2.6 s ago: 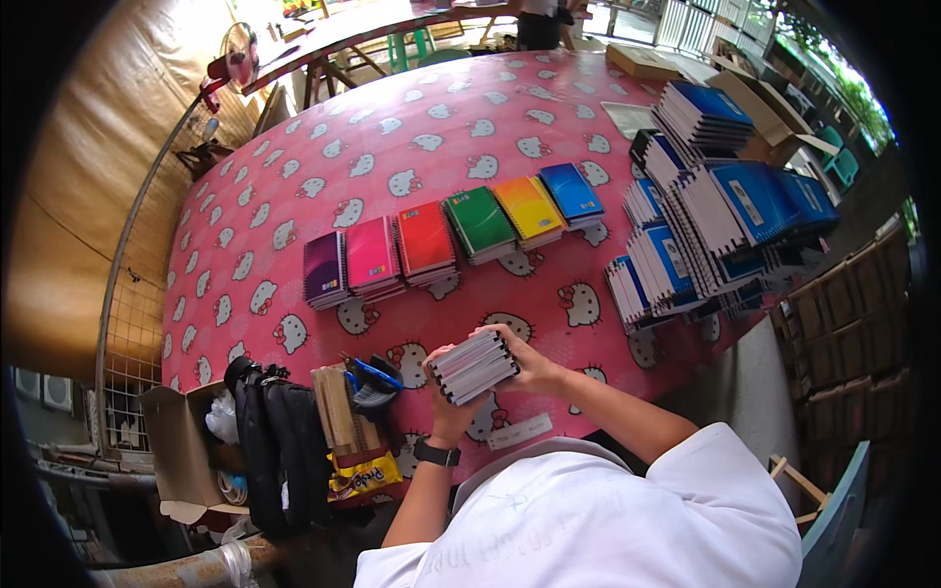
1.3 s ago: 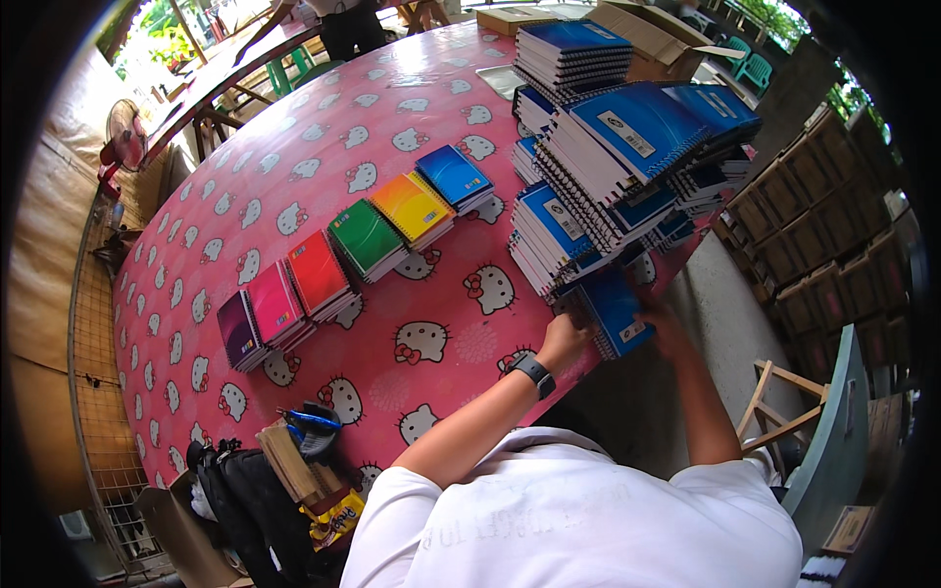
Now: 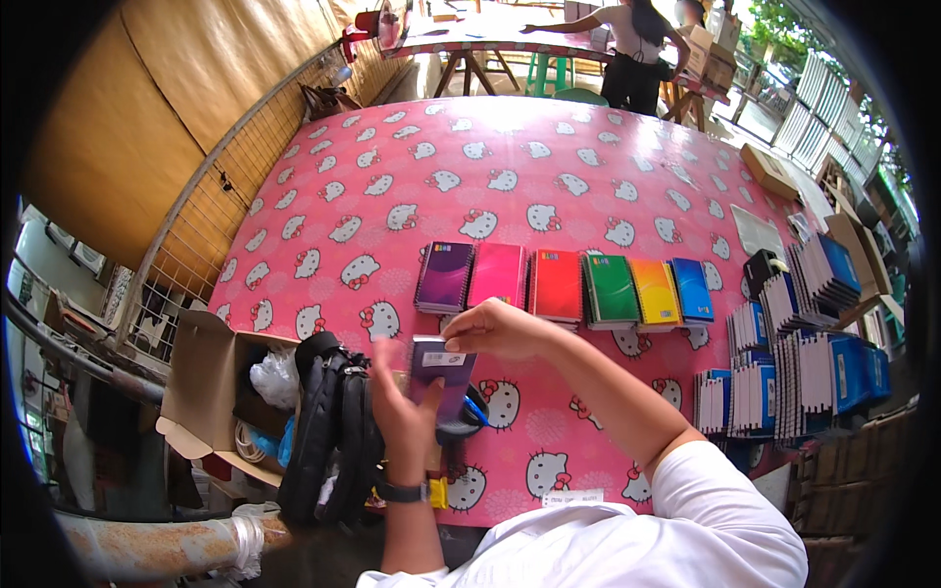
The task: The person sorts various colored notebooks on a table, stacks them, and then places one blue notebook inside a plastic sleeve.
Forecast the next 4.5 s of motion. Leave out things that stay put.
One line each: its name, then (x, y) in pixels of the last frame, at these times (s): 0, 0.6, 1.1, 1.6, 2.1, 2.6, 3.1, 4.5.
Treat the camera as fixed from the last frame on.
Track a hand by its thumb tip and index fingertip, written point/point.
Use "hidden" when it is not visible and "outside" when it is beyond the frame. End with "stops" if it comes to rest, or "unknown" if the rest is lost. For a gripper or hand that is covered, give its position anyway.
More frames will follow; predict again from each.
purple spiral notebook: (441, 376) (487, 396) (513, 403) (517, 413) hidden hidden hidden hidden
pink spiral notebook: (498, 275) (473, 347) (544, 420) (549, 418) hidden hidden hidden hidden
red spiral notebook: (557, 284) (557, 284) (552, 268) (564, 352) (547, 413) (565, 419) (567, 417) hidden
green spiral notebook: (612, 288) (612, 288) (612, 288) (612, 288) (601, 274) (537, 413) (538, 417) (531, 422)
yellow spiral notebook: (654, 291) (654, 291) (654, 291) (654, 291) (654, 291) (654, 291) (647, 285) (563, 400)
left hand: (424, 371)/(395, 345) (447, 384)/(457, 373) (543, 401)/(524, 394) (495, 384)/(518, 386) (533, 397)/(522, 391) (540, 411)/(529, 395) (541, 412)/(525, 394) (530, 426)/(520, 391)
right hand: (449, 352)/(442, 343) (508, 331)/(516, 322) (519, 297)/(550, 266) (590, 351)/(586, 319) (583, 296)/(605, 275) (613, 312)/(636, 292) (642, 292)/(669, 286) (690, 285)/(707, 283)

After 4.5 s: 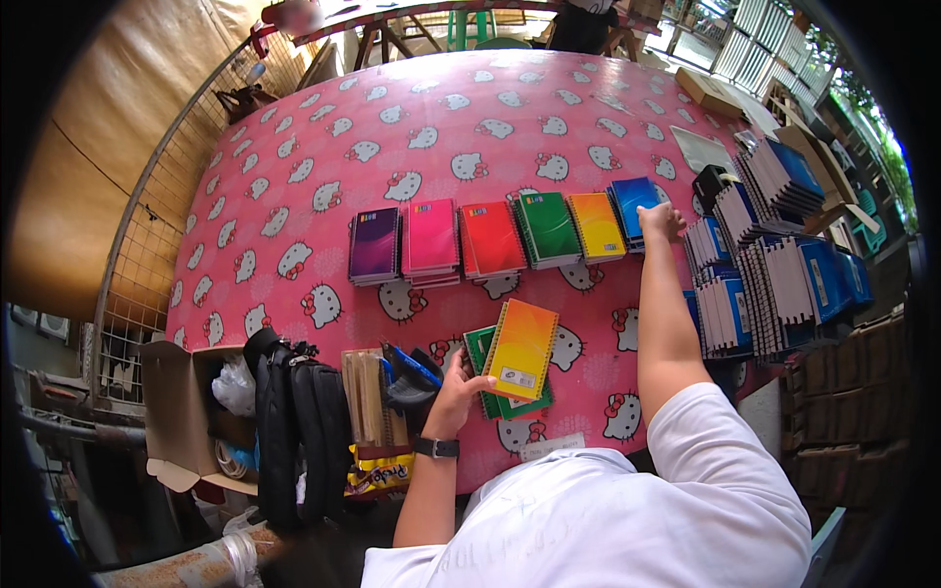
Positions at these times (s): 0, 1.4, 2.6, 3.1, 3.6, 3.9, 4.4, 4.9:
stack of small spiral notebooks: hidden (558, 375) (734, 393) stops
purple spiral notebook: (373, 244) (373, 244) (373, 244) (386, 231) (347, 262) (388, 356) (414, 356) (505, 351)
pink spiral notebook: (431, 235) (431, 235) (431, 235) (431, 235) (431, 235) (431, 235) (425, 241) (489, 317)
left hand: (494, 380)/(480, 346) (542, 393)/(517, 353) (543, 364)/(538, 355) (501, 379)/(489, 362) (378, 365)/(414, 333) (369, 365)/(398, 336) (387, 353)/(387, 347) (472, 343)/(457, 330)
right hand: (643, 211)/(661, 208) (560, 405)/(563, 334) (594, 394)/(595, 385) (372, 264)/(366, 240) (384, 250)/(374, 229) (454, 343)/(431, 321) (436, 268)/(427, 252) (478, 308)/(481, 298)

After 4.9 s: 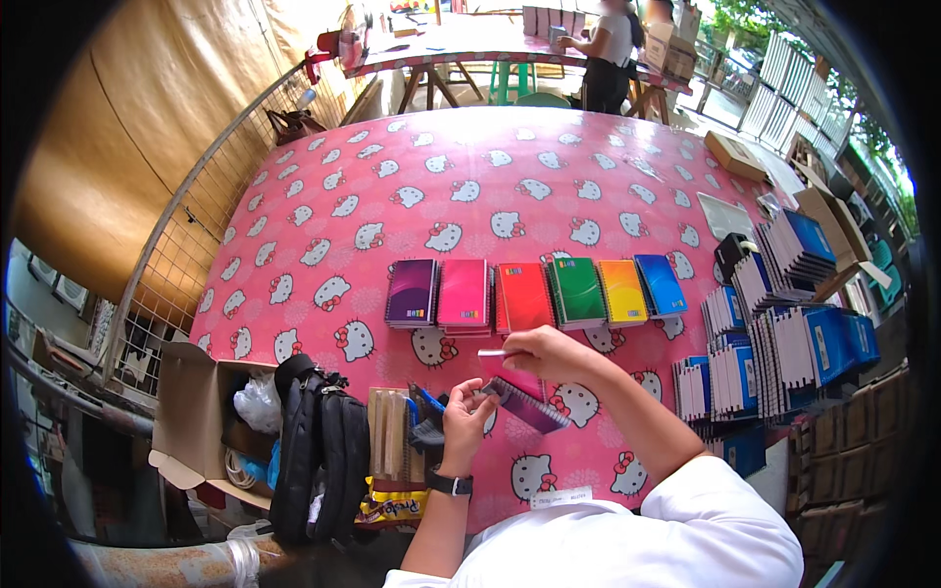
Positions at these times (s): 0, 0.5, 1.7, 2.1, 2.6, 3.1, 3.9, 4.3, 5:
purple spiral notebook: (526, 406) (506, 414) (501, 423) hidden hidden hidden hidden hidden hidden
pink spiral notebook: (515, 373) (552, 363) (525, 423) hidden hidden hidden hidden hidden hidden
red spiral notebook: (522, 297) (522, 297) (523, 368) (519, 408) (531, 412) (551, 434) (533, 431) hidden hidden
green spiral notebook: (578, 290) (578, 290) (578, 290) (574, 280) (504, 400) (536, 391) (553, 417) (556, 418) (560, 421)
yellow spiral notebook: (622, 291) (622, 291) (622, 291) (622, 291) (622, 291) (618, 291) (547, 369) (519, 410) (530, 416)
blue spiral notebook: (660, 284) (660, 284) (660, 284) (660, 284) (660, 284) (660, 284) (660, 284) (653, 282) (554, 347)
left hand: (496, 396)/(482, 382) (504, 418)/(497, 391) (454, 396)/(493, 382) (514, 409)/(500, 391) (494, 406)/(499, 396) (535, 404)/(474, 382) (505, 364)/(495, 361) (518, 424)/(486, 385) (499, 394)/(499, 391)
right hand: (506, 364)/(508, 355) (553, 327)/(552, 331) (545, 364)/(552, 358) (561, 312)/(580, 282) (557, 367)/(555, 352) (618, 298)/(644, 288) (559, 382)/(568, 352) (636, 286)/(636, 275) (587, 357)/(582, 347)

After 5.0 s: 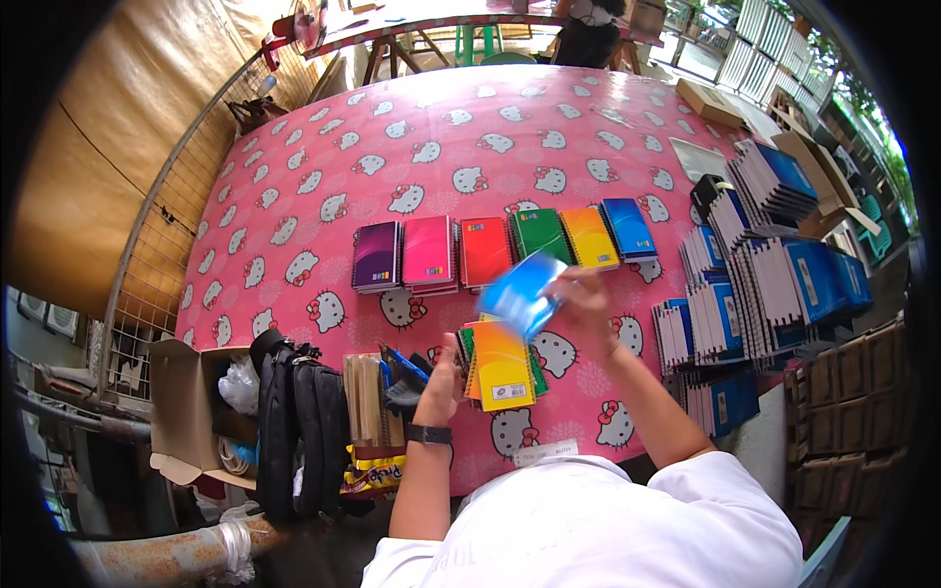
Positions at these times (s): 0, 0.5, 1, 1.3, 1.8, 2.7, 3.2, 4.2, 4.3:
stack of small spiral notebooks: hidden (524, 363) (518, 375) (531, 380) (540, 376) (738, 397) stops
left hand: (468, 347)/(472, 345) (519, 403)/(488, 344) (526, 403)/(491, 360) (533, 404)/(499, 362) (542, 405)/(523, 366) (689, 439)/(689, 418) (559, 390)/(557, 380) (477, 376)/(459, 356) (454, 366)/(425, 347)
right hand: (557, 302)/(549, 291) (545, 398)/(544, 320) (531, 412)/(526, 349) (548, 411)/(544, 346) (554, 409)/(562, 349) (752, 395)/(764, 375) (597, 443)/(584, 424) (365, 256)/(356, 243) (368, 252)/(357, 240)

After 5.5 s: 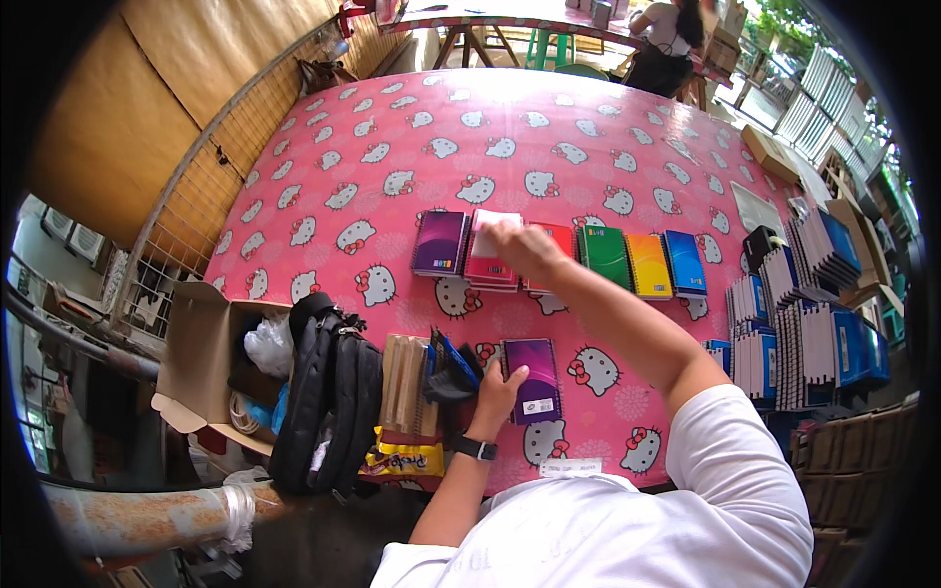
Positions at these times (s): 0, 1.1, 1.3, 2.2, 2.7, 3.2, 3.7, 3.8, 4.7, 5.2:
purple spiral notebook: (531, 379) (512, 382) (511, 391) (533, 341) (529, 325) (528, 326) (526, 325) (525, 325) (526, 326) (513, 323)
pink spiral notebook: (493, 243) (543, 405) (551, 411) hidden hidden hidden hidden hidden hidden hidden
red spiral notebook: (553, 240) (563, 319) (561, 343) (543, 392) (540, 377) (541, 375) (540, 374) (540, 374) (530, 338) hidden
red spiral notebook: hidden (544, 257) (544, 257) (544, 257) (544, 257) (544, 257) (545, 250) (545, 250) (548, 382) (566, 410)
green spiral notebook: (604, 256) (604, 256) (604, 256) (604, 256) (604, 256) (604, 256) (604, 256) (604, 256) (600, 248) (524, 367)
left hand: (521, 366)/(513, 364) (518, 365)/(515, 367) (488, 354)/(515, 360) (538, 390)/(510, 352) (523, 356)/(490, 326) (531, 369)/(497, 330) (530, 367)/(500, 331) stops
right hand: (501, 242)/(494, 226) (588, 287)/(574, 258) (593, 337)/(591, 317) (585, 292)/(592, 266) (593, 287)/(590, 274) (594, 293)/(590, 278) (542, 288)/(521, 265) (548, 285)/(527, 263) (585, 267)/(599, 245) (616, 284)/(628, 270)

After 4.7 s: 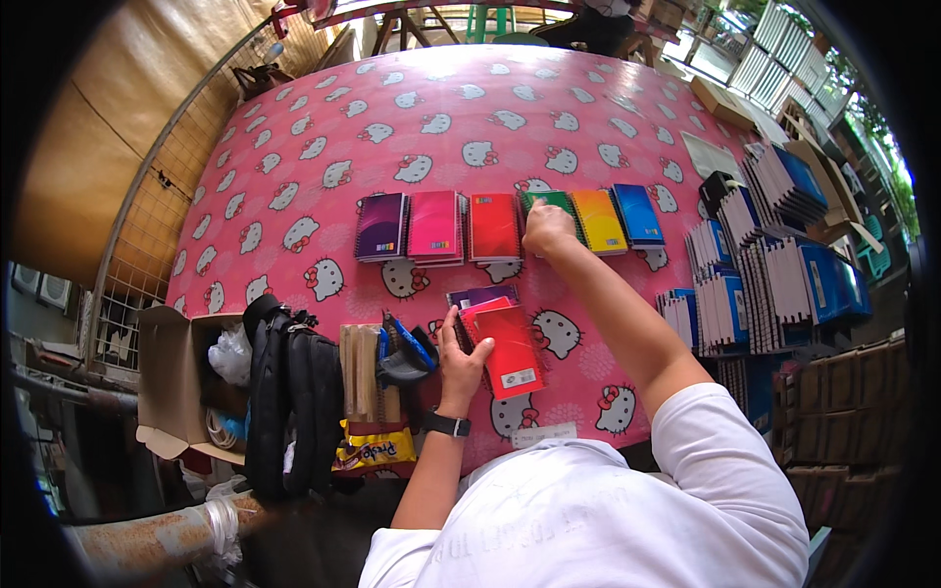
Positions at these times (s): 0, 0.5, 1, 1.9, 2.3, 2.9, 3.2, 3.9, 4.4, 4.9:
purple spiral notebook: (479, 297) (465, 296) (474, 295) (470, 294) (456, 300) (465, 296) (466, 296) hidden hidden hidden
red spiral notebook: (509, 351) (532, 377) (529, 353) (532, 373) (525, 377) (540, 358) (541, 356) hidden hidden hidden
green spiral notebook: (547, 210) (484, 337) (498, 337) hidden hidden hidden hidden hidden hidden hidden
green spiral notebook: hidden (520, 320) (569, 300) (500, 330) (498, 333) (512, 319) (516, 314) hidden hidden hidden
yellow spiral notebook: (598, 220) (598, 220) (598, 220) (597, 213) (536, 262) (495, 355) (499, 353) hidden hidden hidden
blue spiral notebook: (638, 215) (638, 215) (638, 215) (638, 215) (638, 215) (634, 210) (629, 207) (527, 351) hidden hidden
stack of small spiral notebooks: hidden hidden hidden hidden hidden hidden hidden (534, 315) (540, 348) (537, 355)
left hand: (491, 337)/(453, 307) (486, 334)/(458, 310) (508, 340)/(445, 306) (503, 340)/(445, 307) (457, 326)/(446, 308) (497, 338)/(447, 310) (487, 336)/(447, 307) (541, 360)/(500, 305) (542, 377)/(511, 329) (528, 385)/(511, 343)
right hand: (534, 231)/(546, 207) (567, 244)/(578, 228) (577, 242)/(591, 219) (581, 234)/(598, 219) (560, 246)/(552, 245) (626, 217)/(635, 211) (640, 213)/(642, 204) (554, 365)/(582, 282) (549, 390)/(559, 308) (543, 390)/(559, 333)

